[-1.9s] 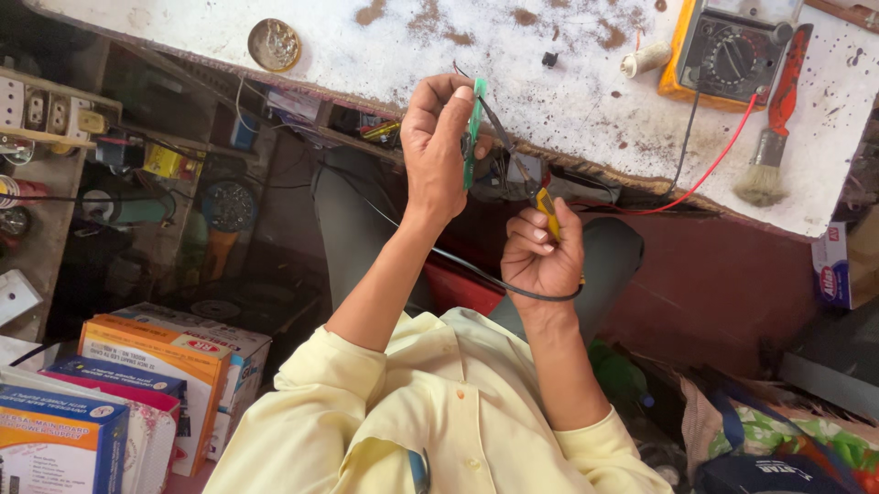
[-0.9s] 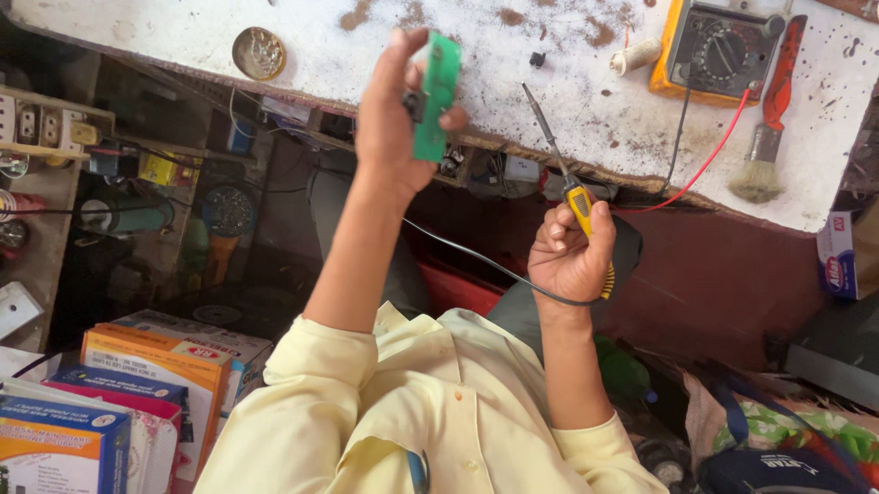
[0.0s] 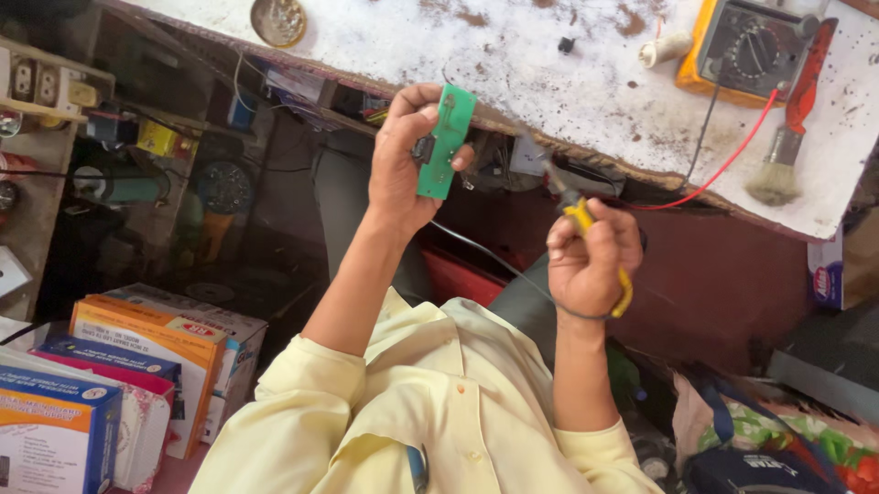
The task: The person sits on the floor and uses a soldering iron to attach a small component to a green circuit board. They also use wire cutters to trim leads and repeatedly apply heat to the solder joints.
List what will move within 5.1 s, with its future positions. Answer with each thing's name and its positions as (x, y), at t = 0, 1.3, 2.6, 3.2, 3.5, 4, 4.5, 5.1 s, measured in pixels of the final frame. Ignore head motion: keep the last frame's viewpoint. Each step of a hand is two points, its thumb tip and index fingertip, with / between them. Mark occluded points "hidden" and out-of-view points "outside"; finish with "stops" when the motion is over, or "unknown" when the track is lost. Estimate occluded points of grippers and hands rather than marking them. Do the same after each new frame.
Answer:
yellow-handled soldering iron: (577, 211) (549, 214) (529, 224) (544, 217) (603, 204) (536, 218) stops
left hand: (428, 112)/(435, 94) (442, 114)/(441, 89) (445, 114)/(441, 90) (446, 113)/(445, 89) (431, 111)/(443, 100) (435, 114)/(445, 107) stops
right hand: (604, 232)/(597, 211) (579, 231)/(572, 215) (539, 244)/(546, 225) (567, 230)/(561, 211) (625, 208)/(608, 193) (548, 235)/(554, 215) (556, 235)/(558, 214) (556, 235)/(558, 215)

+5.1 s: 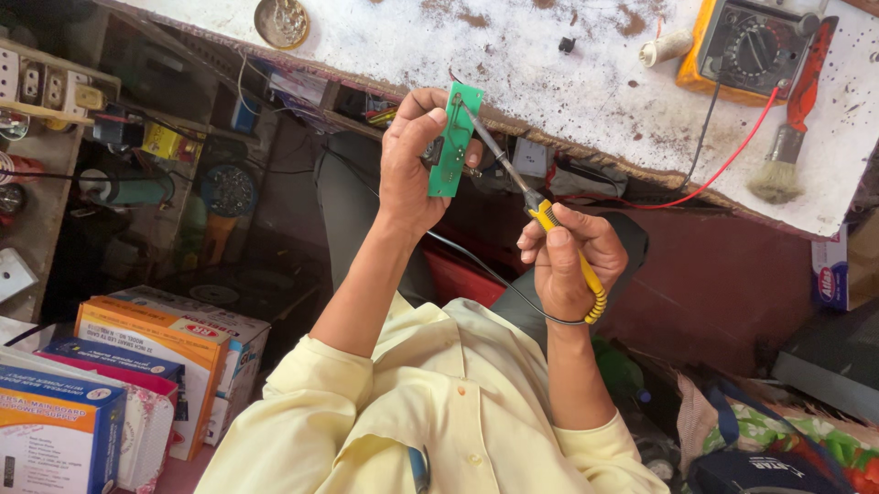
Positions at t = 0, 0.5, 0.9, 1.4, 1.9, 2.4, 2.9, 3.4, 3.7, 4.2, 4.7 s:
green circuit board: (455, 140) (455, 140) (449, 139) (320, 180) (163, 312) (277, 216) (347, 168) (430, 171) (437, 173) (447, 173) (452, 176)
yellow-handled soldering iron: (543, 211) (543, 215) (565, 211) (403, 159) outside outside outside hidden hidden hidden hidden
small black component: hidden hidden hidden hidden outside outside (450, 27) (484, 152) (489, 156) (485, 159) (481, 161)
left hand: (437, 115)/(448, 109) (437, 115)/(448, 107) (426, 112)/(442, 107) (284, 161)/(308, 142) (129, 305)/(135, 287) (251, 198)/(262, 176) (343, 151)/(322, 117) (446, 182)/(413, 114) (484, 214)/(426, 121) (498, 218)/(435, 125) (496, 226)/(441, 132)
right hand: (558, 233)/(560, 212) (560, 233)/(561, 215) (596, 227)/(589, 213) (491, 156)/(492, 142) outside outside (469, 35)/(455, 15) (501, 156)/(495, 137) (493, 167)/(500, 143) (494, 169)/(498, 149) (491, 167)/(494, 159)

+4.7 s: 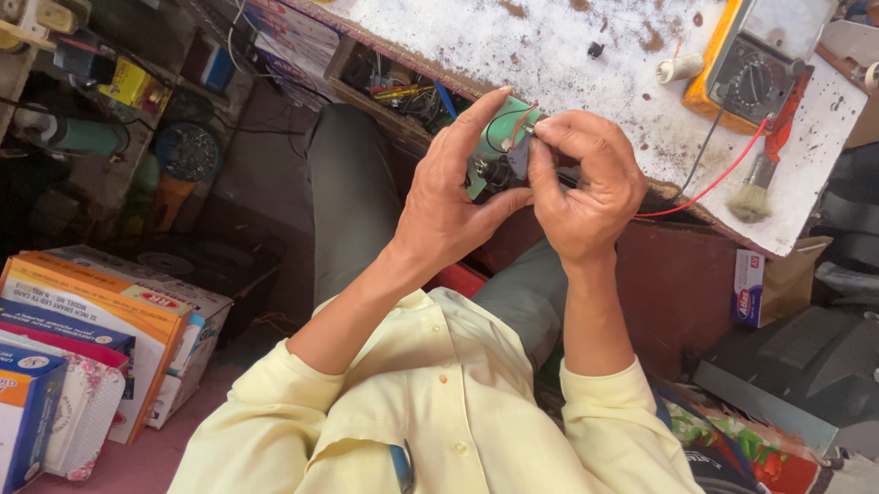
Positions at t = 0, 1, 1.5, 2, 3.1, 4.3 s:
green circuit board: (500, 143) (509, 146) (508, 153) (509, 160) (509, 164) (511, 169)
small black component: (532, 130) (535, 132) (541, 133) (537, 144) (537, 148) (540, 150)
left hand: (532, 200)/(501, 92) (516, 193)/(521, 102) (525, 199)/(523, 103) (519, 201)/(529, 116) (521, 200)/(527, 120) (517, 203)/(536, 120)
right hand: (538, 139)/(549, 129) (535, 146)/(542, 141) (541, 144)/(548, 142) (535, 154)/(544, 157) (541, 157)/(551, 154) (545, 161)/(551, 161)

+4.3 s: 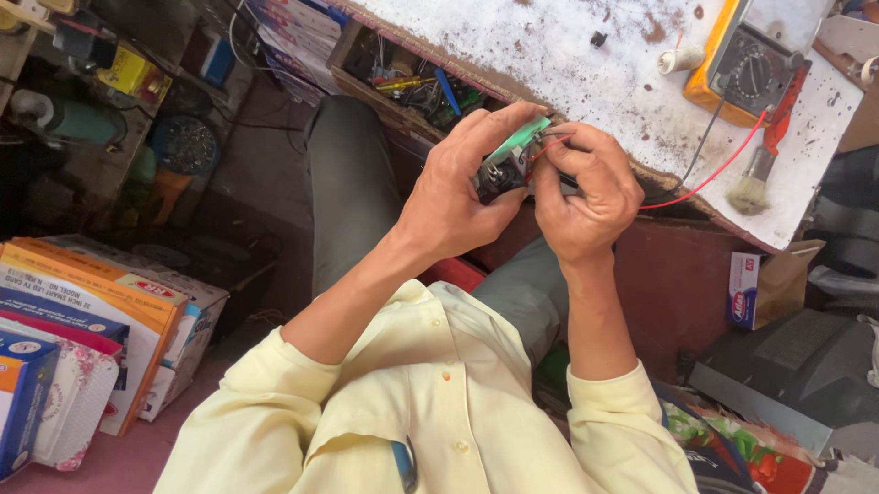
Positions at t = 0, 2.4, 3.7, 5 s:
green circuit board: (511, 152) outside stops
small black component: (540, 139) (521, 90) (240, 78) (440, 64)
left hand: (517, 191)/(537, 105) outside (230, 90)/(235, 66) (427, 62)/(443, 54)
right hand: (545, 150)/(551, 149) (522, 104)/(531, 91) unknown

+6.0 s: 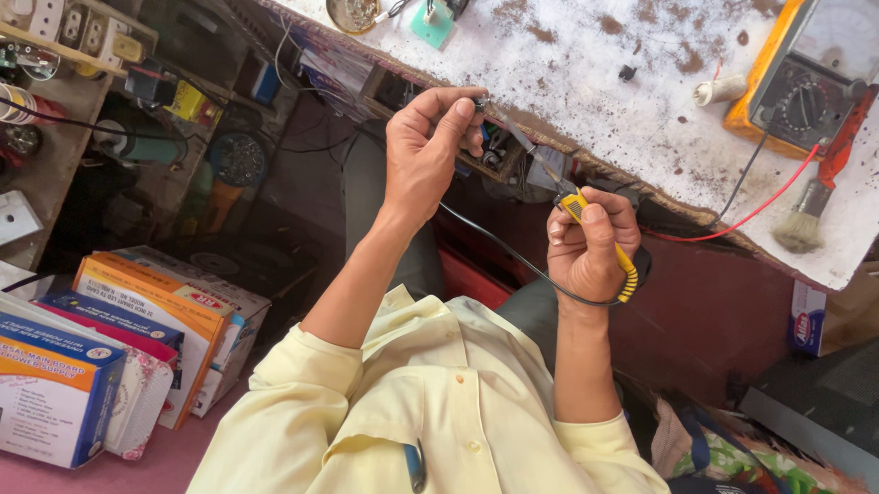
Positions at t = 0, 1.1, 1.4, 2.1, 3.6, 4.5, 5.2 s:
yellow-handled soldering iron: (573, 203) (622, 224) (617, 223) (617, 221) (618, 225) (612, 220) (643, 227)
small black component: (478, 103) (547, 113) (546, 113) (549, 113) (542, 113) (538, 117) (545, 121)
left hand: (467, 102)/(482, 93) (537, 114)/(543, 99) (536, 115)/(543, 101) (539, 120)/(541, 107) (531, 113)/(541, 100) (525, 110)/(539, 102) (534, 122)/(546, 110)
right hand: (596, 211)/(593, 198) (646, 233)/(638, 215) (640, 231)/(631, 214) (643, 229)/(626, 211) (645, 232)/(631, 213) (641, 225)/(618, 207) (660, 242)/(661, 221)

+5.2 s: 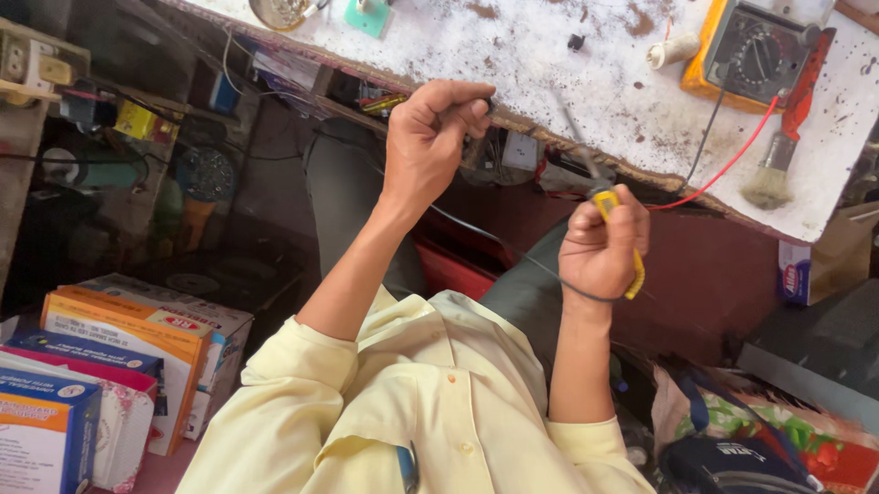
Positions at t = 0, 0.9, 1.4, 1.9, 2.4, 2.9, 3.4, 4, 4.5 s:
yellow-handled soldering iron: (604, 200) (545, 223) (598, 211) (608, 195) (612, 196) (632, 204) (647, 204) (670, 211) (634, 214)
small black component: (489, 103) (492, 112) (480, 102) (468, 101) (460, 98) (472, 76) outside outside hidden
small black component: (575, 41) (575, 41) (575, 41) (575, 41) (575, 41) (575, 41) (575, 41) (586, 28) (529, 56)
left hand: (478, 105)/(488, 91) (464, 114)/(492, 97) (469, 102)/(479, 85) (454, 103)/(464, 84) (446, 103)/(453, 85) (464, 79)/(468, 59) outside (576, 25)/(577, 12) (519, 64)/(525, 32)
right hand: (623, 214)/(622, 192) (538, 238)/(547, 224) (610, 227)/(615, 208) (634, 202)/(618, 184) (643, 206)/(623, 185) (660, 215)/(644, 194) (675, 218)/(655, 197) (699, 227)/(685, 204) (665, 230)/(652, 205)

